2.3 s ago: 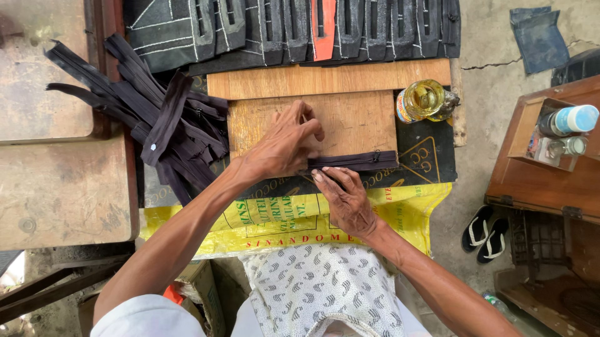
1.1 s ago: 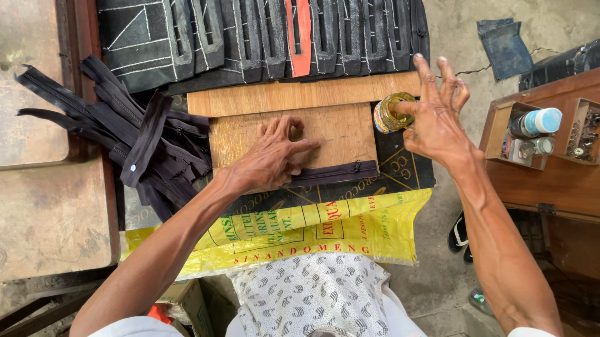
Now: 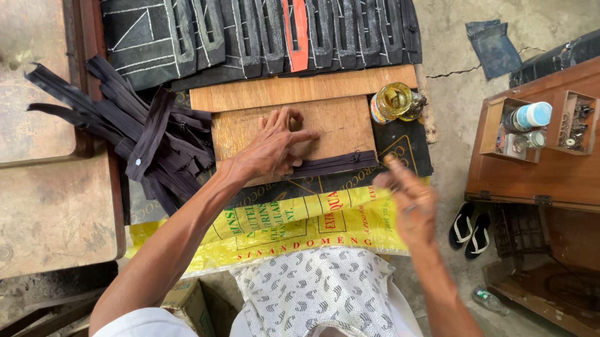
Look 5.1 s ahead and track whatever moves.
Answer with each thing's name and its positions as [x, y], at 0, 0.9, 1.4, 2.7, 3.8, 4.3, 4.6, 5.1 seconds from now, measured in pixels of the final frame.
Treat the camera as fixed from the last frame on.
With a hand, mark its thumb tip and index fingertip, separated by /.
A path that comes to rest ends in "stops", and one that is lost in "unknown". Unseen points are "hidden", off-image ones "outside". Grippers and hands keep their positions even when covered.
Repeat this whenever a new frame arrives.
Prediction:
right hand: [393, 184]/[391, 155] [355, 222]/[357, 166] [329, 226]/[322, 173] [311, 224]/[303, 174] [424, 117]/[405, 111] [389, 176]/[375, 162] [384, 179]/[369, 161] [389, 187]/[376, 167]

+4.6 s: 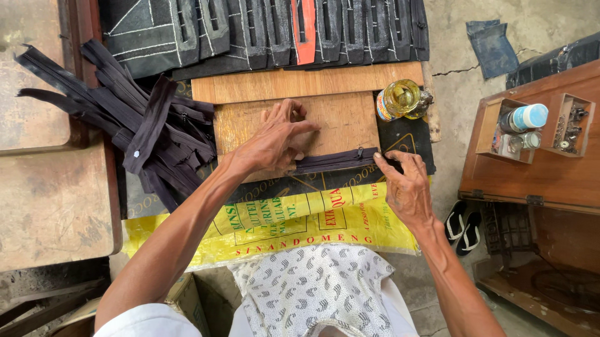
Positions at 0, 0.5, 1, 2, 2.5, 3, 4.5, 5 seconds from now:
left hand: [294, 165]/[318, 128] [293, 165]/[317, 128] [293, 164]/[317, 128] [297, 163]/[320, 128] [296, 163]/[319, 128] [296, 163]/[319, 129] [295, 162]/[316, 132] [302, 167]/[297, 161]
right hand: [391, 174]/[377, 155] [396, 182]/[384, 161] [387, 189]/[376, 159] [424, 150]/[417, 138] [353, 206]/[368, 163] [346, 213]/[360, 165] [320, 205]/[300, 179] [333, 160]/[319, 125]

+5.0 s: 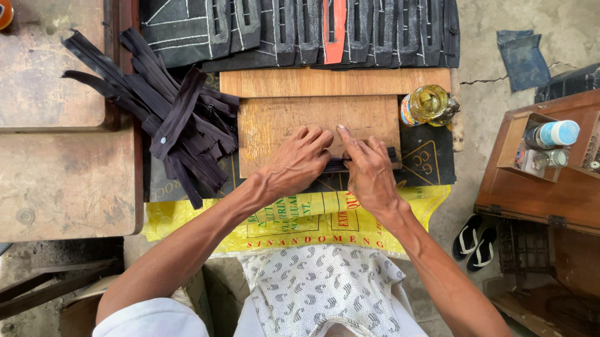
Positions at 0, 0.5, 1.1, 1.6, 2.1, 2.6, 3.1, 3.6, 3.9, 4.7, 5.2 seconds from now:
left hand: [321, 167]/[316, 161] [323, 147]/[330, 133] [315, 161]/[320, 157] [319, 167]/[321, 162] [320, 169]/[328, 163] [311, 171]/[345, 166] [310, 176]/[345, 173] [308, 174]/[345, 173] [321, 174]/[351, 173] stops
right hand: [352, 162]/[342, 126] [357, 174]/[363, 109] [371, 163]/[413, 126] [373, 164]/[411, 126] [374, 165]/[411, 128] [393, 166]/[429, 136] [395, 168]/[427, 137] [393, 168]/[427, 137] [397, 171]/[428, 148] [433, 182]/[453, 156] [442, 135]/[421, 108]

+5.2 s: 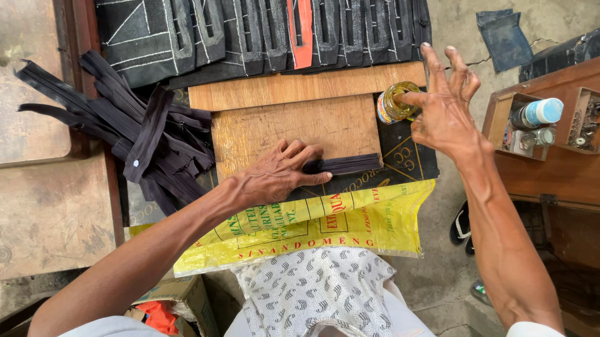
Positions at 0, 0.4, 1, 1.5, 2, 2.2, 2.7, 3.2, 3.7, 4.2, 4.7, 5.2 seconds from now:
left hand: [305, 183]/[334, 179] [302, 181]/[334, 179] [305, 180]/[334, 178] [298, 177]/[328, 139] [296, 175]/[313, 126] [292, 154]/[294, 109] [289, 151]/[290, 109] [291, 152]/[292, 111] [292, 163]/[305, 123] stops
right hand: [423, 128]/[400, 104] [439, 124]/[423, 102] [411, 169]/[415, 153] [360, 215]/[379, 167] [346, 226]/[349, 172] [338, 227]/[337, 173] [324, 228]/[307, 180] [322, 227]/[307, 179] [313, 223]/[308, 177] [314, 226]/[307, 176] [312, 224]/[307, 173] [312, 229]/[310, 179]

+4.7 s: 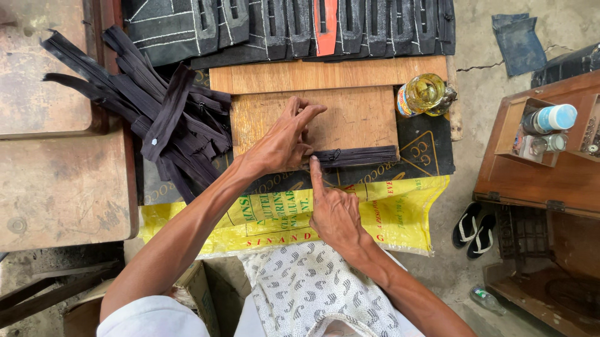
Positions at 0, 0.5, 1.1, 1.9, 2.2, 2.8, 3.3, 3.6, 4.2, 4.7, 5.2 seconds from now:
right hand: [321, 211]/[320, 159] [321, 216]/[323, 165] [314, 212]/[315, 159] [338, 199]/[322, 158] [339, 206]/[322, 168] [334, 216]/[318, 183] [416, 196]/[406, 169] [406, 191]/[391, 154] [342, 197]/[321, 165] [331, 203]/[309, 182] [334, 160]/[335, 123]

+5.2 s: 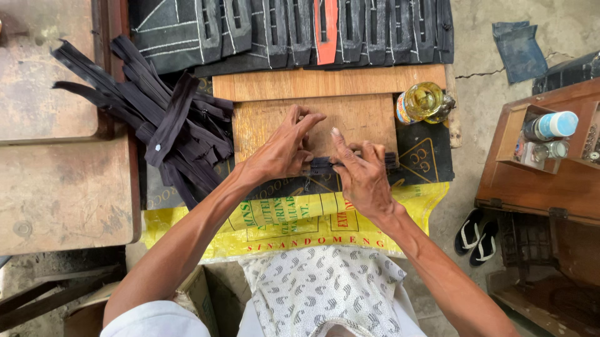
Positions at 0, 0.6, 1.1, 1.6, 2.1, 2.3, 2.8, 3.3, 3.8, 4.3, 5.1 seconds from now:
black zipper: [352, 164] [358, 167] [506, 83] [431, 48] [424, 22] [424, 22] [424, 11] stops
black zipper with white sticker: [172, 119] [172, 119] [172, 119] [172, 119] [172, 119] [172, 119] [172, 119] [158, 128] [237, 113] [349, 152] [386, 165]
left hand: [307, 158]/[323, 115] [307, 159]/[323, 118] [313, 142]/[315, 103] [311, 142]/[314, 106] [310, 140]/[314, 105] [310, 141]/[316, 105] [305, 132]/[306, 129] [193, 105]/[171, 71] [221, 122]/[212, 127] [361, 166]/[354, 137] [396, 163]/[383, 170]
right hand: [336, 167]/[336, 131] [343, 175]/[340, 125] [525, 86]/outside [456, 20]/outside [435, 7]/outside [431, 4]/outside outside unknown

